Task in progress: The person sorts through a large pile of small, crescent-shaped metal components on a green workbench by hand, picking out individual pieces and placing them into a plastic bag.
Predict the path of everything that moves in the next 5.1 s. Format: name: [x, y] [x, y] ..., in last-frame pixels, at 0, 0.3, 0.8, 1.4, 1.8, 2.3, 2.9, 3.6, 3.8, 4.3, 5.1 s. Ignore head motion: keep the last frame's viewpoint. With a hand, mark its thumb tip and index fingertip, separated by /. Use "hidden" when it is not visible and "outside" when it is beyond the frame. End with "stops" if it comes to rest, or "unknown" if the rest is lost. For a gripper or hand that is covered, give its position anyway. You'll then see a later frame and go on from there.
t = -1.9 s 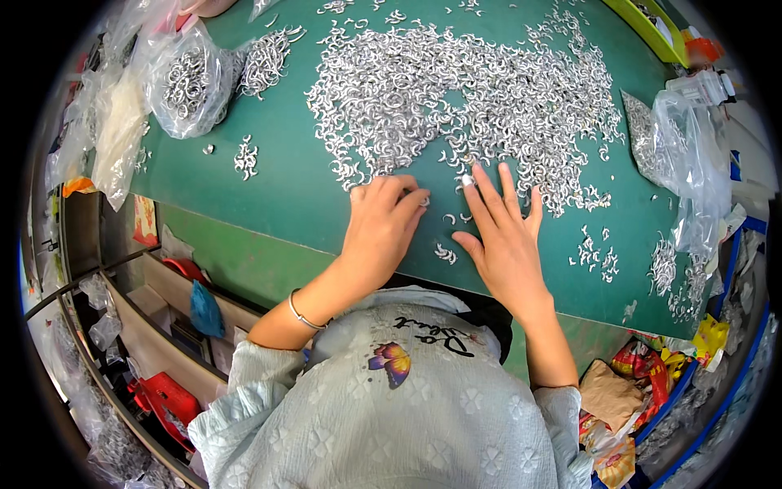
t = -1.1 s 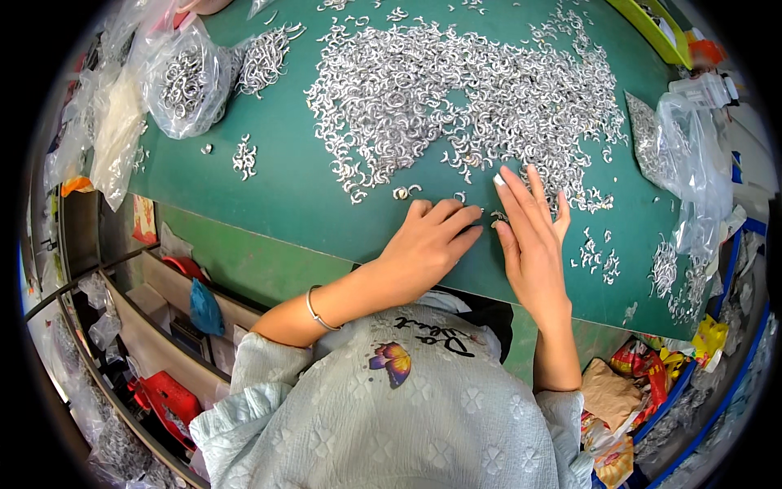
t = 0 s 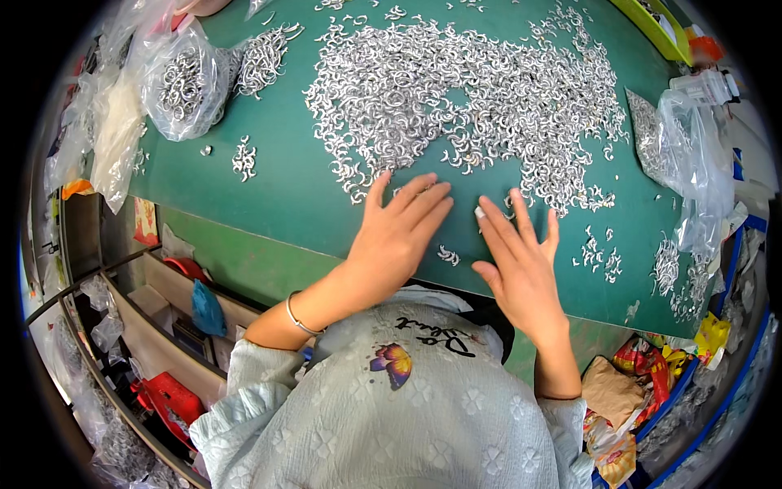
small bunch of metal crescents: [448, 256] [448, 256] [448, 256] [448, 256] [448, 256] [464, 263] [459, 261] [461, 256] [460, 255] [524, 251] [597, 247]
left hand: [423, 229]/[443, 204] [410, 220]/[433, 194] [413, 232]/[441, 198] [436, 292]/[473, 267] [426, 246]/[456, 217] [433, 290]/[468, 264] [426, 268]/[460, 237] [428, 261]/[463, 239] [422, 256]/[447, 241] [434, 284]/[449, 285] [443, 278]/[457, 287]
right hand: [477, 267]/[484, 217] [468, 286]/[481, 225] [492, 255]/[504, 202] [484, 257]/[492, 211] [488, 255]/[492, 211] [516, 251]/[526, 221] [498, 273]/[505, 243] [480, 291]/[486, 252] [472, 299]/[477, 253] [437, 306]/[440, 244] [528, 290]/[578, 243]

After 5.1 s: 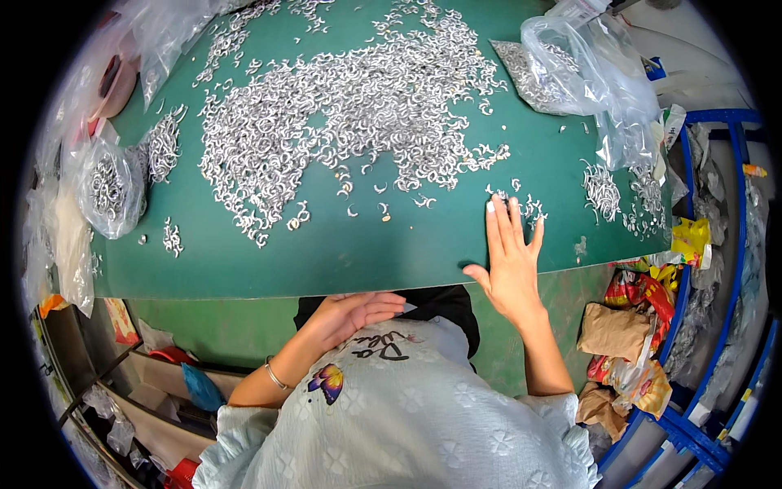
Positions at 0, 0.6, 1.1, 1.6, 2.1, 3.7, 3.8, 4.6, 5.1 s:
small bunch of metal crescents: [513, 202] [531, 195] [540, 209] [539, 206] [537, 205] hidden hidden hidden hidden
left hand: [373, 287]/[393, 290] [373, 291]/[393, 292] [387, 327]/[408, 319] [391, 281]/[409, 267] [392, 282]/[411, 268] [373, 251]/[385, 211] [374, 252]/[387, 212] [391, 267]/[415, 238] [385, 271]/[402, 246]
right hand: [460, 270]/[492, 206] [481, 233]/[513, 185] [545, 230]/[548, 222] [535, 226]/[542, 224] [533, 219]/[541, 221] [450, 249]/[459, 200] [454, 246]/[464, 197] [440, 259]/[442, 204] [452, 250]/[463, 200]

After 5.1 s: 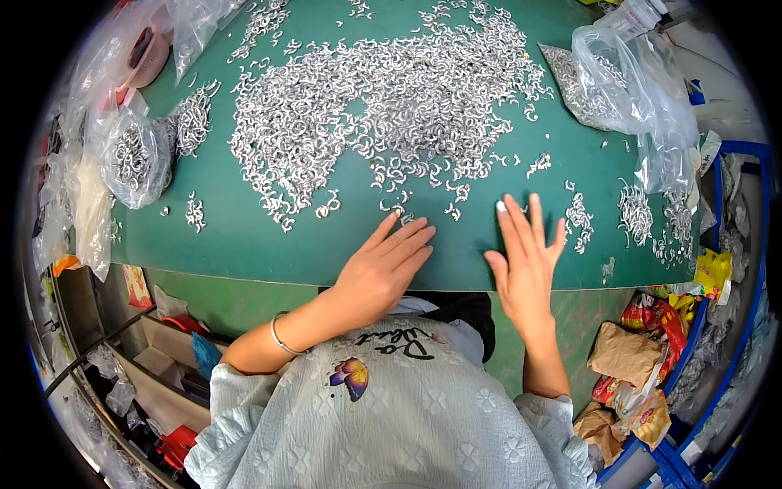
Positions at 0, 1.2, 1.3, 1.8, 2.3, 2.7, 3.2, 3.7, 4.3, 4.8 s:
left hand: [410, 269]/[431, 246] [408, 276]/[436, 255] [406, 269]/[434, 246] [426, 235]/[450, 204] [413, 256]/[440, 233] [416, 254]/[440, 230] [420, 254]/[440, 230] [419, 254]/[437, 228] [439, 271]/[464, 245] [427, 265]/[445, 241]
right hand: [481, 255]/[498, 206] [449, 281]/[452, 228] [442, 291]/[443, 235] [460, 258]/[477, 204] [471, 269]/[486, 228] [456, 278]/[464, 230] [455, 261]/[472, 213] [449, 284]/[461, 232] [482, 264]/[511, 212] [491, 250]/[525, 205]

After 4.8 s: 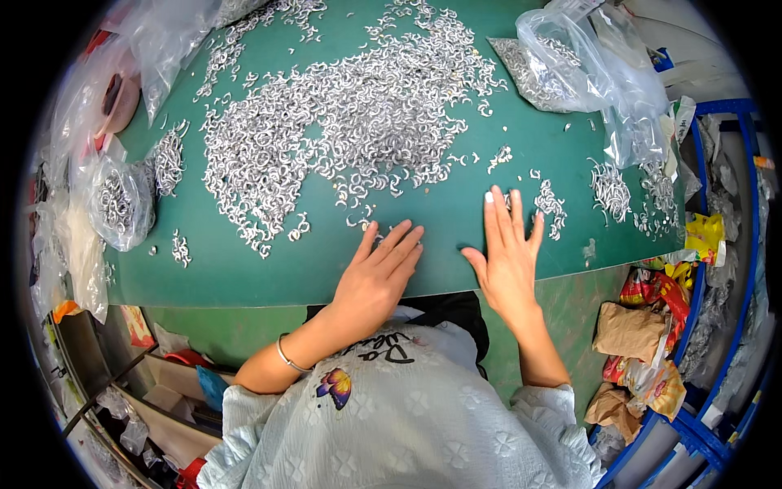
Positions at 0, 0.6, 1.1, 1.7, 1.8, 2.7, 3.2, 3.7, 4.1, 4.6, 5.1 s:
small bunch of metal crescents: hidden hidden hidden hidden hidden hidden hidden hidden [370, 254] [356, 254] [344, 265]
left hand: [402, 273]/[416, 247] [396, 272]/[409, 247] [388, 271]/[399, 248] [393, 269]/[406, 248] [397, 268]/[410, 247] [414, 284]/[433, 262] [394, 273]/[410, 253] [390, 272]/[403, 251] [368, 271]/[384, 246] [365, 288]/[379, 260] [365, 300]/[379, 276]
right hand: [465, 249]/[491, 200] [466, 195]/[491, 151] [455, 263]/[469, 208] [453, 259]/[464, 207] [445, 268]/[448, 215] [449, 277]/[452, 222] [475, 207]/[493, 155] [483, 245]/[511, 192] [421, 234]/[425, 183] [412, 284]/[404, 227] [419, 303]/[411, 248]

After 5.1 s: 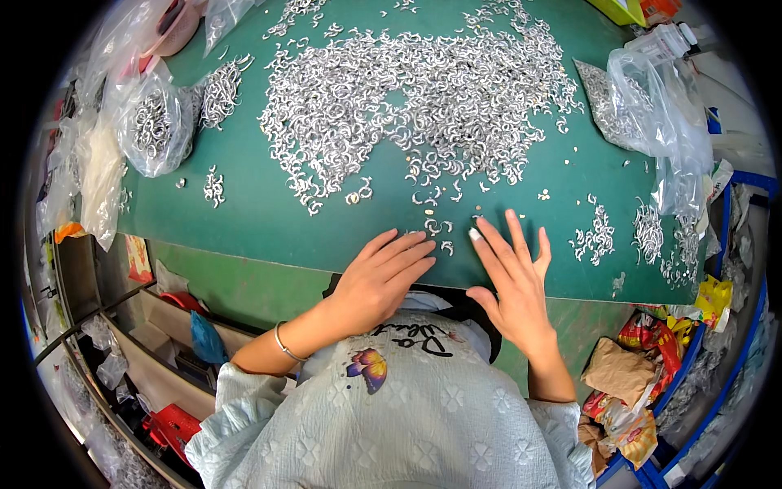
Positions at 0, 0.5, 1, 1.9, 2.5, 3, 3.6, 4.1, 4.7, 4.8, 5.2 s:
small bunch of metal crescents: [440, 236] [440, 236] [419, 250] stops
single metal crescent: hidden hidden hidden hidden hidden hidden hidden [405, 240] [477, 261] [486, 258] [665, 250]
left hand: [406, 282]/[429, 260] [390, 274]/[412, 250] [390, 274]/[414, 256] [391, 274]/[414, 253] [387, 271]/[407, 250] [381, 268]/[397, 247] [391, 259]/[395, 240] [397, 243]/[403, 230] [468, 262]/[474, 229] [473, 259]/[484, 228] [412, 245]/[428, 223]
right hand: [459, 297]/[468, 241] [453, 304]/[459, 248] [440, 304]/[445, 250] [479, 314]/[488, 269] [442, 299]/[464, 241] [432, 301]/[442, 239] [436, 291]/[445, 239] [452, 281]/[459, 235] [477, 270]/[484, 264] [491, 265]/[498, 262] [666, 249]/[663, 248]

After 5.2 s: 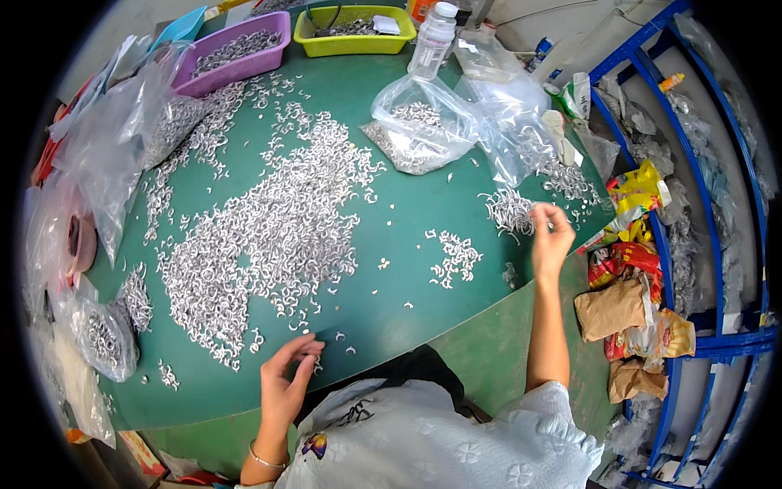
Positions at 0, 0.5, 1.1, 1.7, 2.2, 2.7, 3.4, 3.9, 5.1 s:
small bunch of metal crescents: [312, 362] [312, 362] [312, 362] hidden hidden [171, 376] stops
left hand: [311, 358]/[312, 337] [302, 361]/[299, 343] [323, 378]/[304, 355] [293, 366]/[331, 351] [293, 363]/[322, 348] [279, 360]/[311, 343] [249, 389]/[242, 376] [269, 349]/[250, 326] [310, 357]/[298, 325]
right hand: [534, 208]/[531, 209] [481, 226]/[474, 216] [356, 388]/[339, 332] [338, 394]/[303, 356] [281, 411]/[238, 379] [203, 395]/[172, 352] [258, 354]/[229, 339] [298, 302]/[278, 291] [325, 330]/[302, 299]

